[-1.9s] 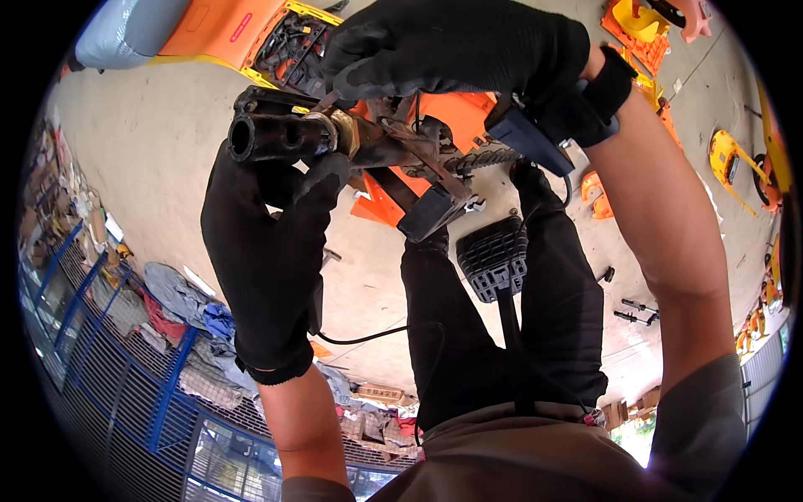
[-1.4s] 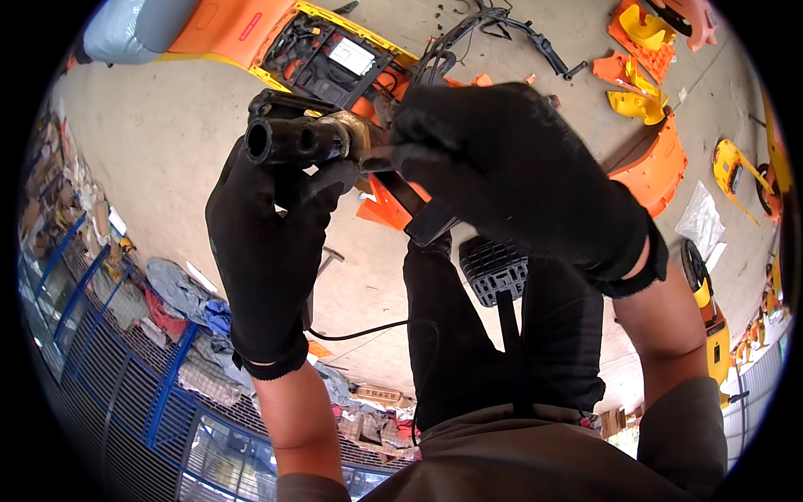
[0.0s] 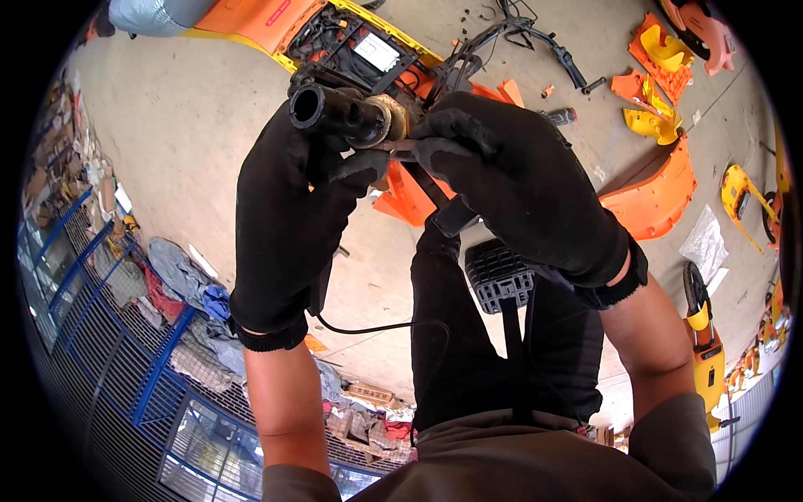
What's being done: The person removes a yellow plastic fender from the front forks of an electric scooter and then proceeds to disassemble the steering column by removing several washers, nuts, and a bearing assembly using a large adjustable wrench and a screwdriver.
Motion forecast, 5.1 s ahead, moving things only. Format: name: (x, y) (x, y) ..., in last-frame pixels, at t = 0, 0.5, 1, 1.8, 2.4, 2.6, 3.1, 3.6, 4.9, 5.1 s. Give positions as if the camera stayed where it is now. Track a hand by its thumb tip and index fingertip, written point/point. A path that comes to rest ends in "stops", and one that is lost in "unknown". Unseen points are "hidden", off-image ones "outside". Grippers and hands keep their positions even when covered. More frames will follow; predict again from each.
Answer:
thin metal ring washer: (376, 122) (373, 122) (370, 120) (366, 117) (339, 110) (325, 108) (252, 181) (358, 209) hidden hidden
flat-blade screwdriver: (400, 147) (416, 111) (400, 100) (418, 129) (372, 78) (361, 74) (493, 15) hidden hidden (506, 93)
left hand: (370, 161)/(367, 112) (373, 153)/(364, 110) (365, 155)/(353, 117) (364, 155)/(357, 118) (344, 154)/(326, 97) (333, 149)/(309, 84) (276, 203)/(247, 174) (371, 209)/(358, 207) (358, 197)/(360, 188) (373, 190)/(328, 148)
right hand: (438, 160)/(426, 152) (454, 126)/(453, 121) (429, 111)/(433, 120) (445, 142)/(450, 145) (405, 78)/(400, 74) (398, 84)/(393, 79) (532, 45)/(514, 31) (568, 133)/(555, 101) (512, 131)/(508, 125) (522, 109)/(503, 86)

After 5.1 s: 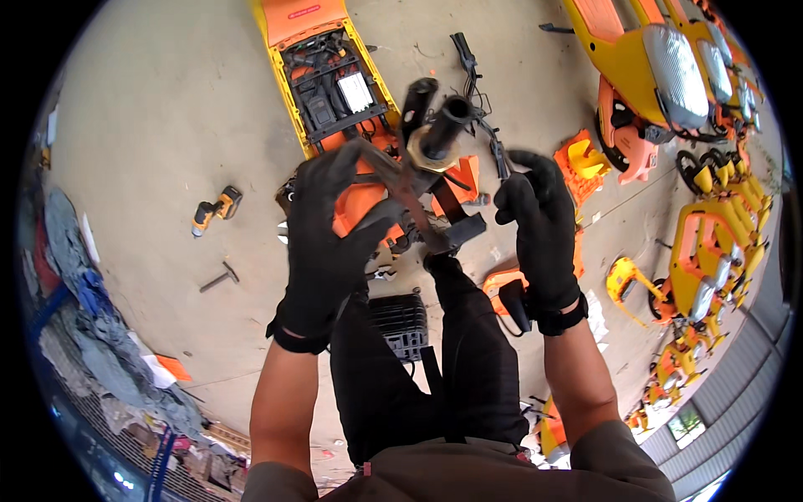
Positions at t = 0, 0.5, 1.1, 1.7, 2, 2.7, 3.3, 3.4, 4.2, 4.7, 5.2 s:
left hand: (376, 201)/(351, 149) (423, 182)/(408, 136) (421, 183)/(412, 131) (432, 184)/(416, 129) (402, 182)/(411, 127) (397, 184)/(405, 135) (393, 193)/(398, 145) (396, 203)/(397, 148) (402, 174)/(413, 128) (397, 173)/(416, 120) (419, 199)/(413, 137)
right hand: (517, 177)/(504, 158) (463, 174)/(453, 141) (450, 192)/(449, 140) (458, 190)/(452, 132) (433, 183)/(446, 125) (446, 160)/(447, 121) (450, 162)/(446, 115) (462, 163)/(456, 114) (436, 178)/(450, 132) (432, 182)/(449, 136) (445, 182)/(444, 136)

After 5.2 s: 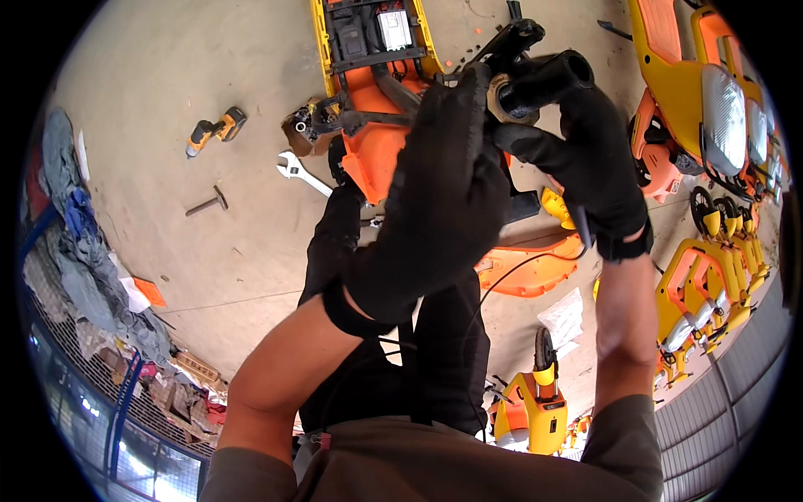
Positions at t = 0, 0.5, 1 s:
left hand: (466, 155)/(477, 83) (451, 127)/(490, 75) (391, 172)/(384, 116)
right hand: (500, 145)/(515, 93) (478, 135)/(521, 99) (581, 137)/(575, 104)

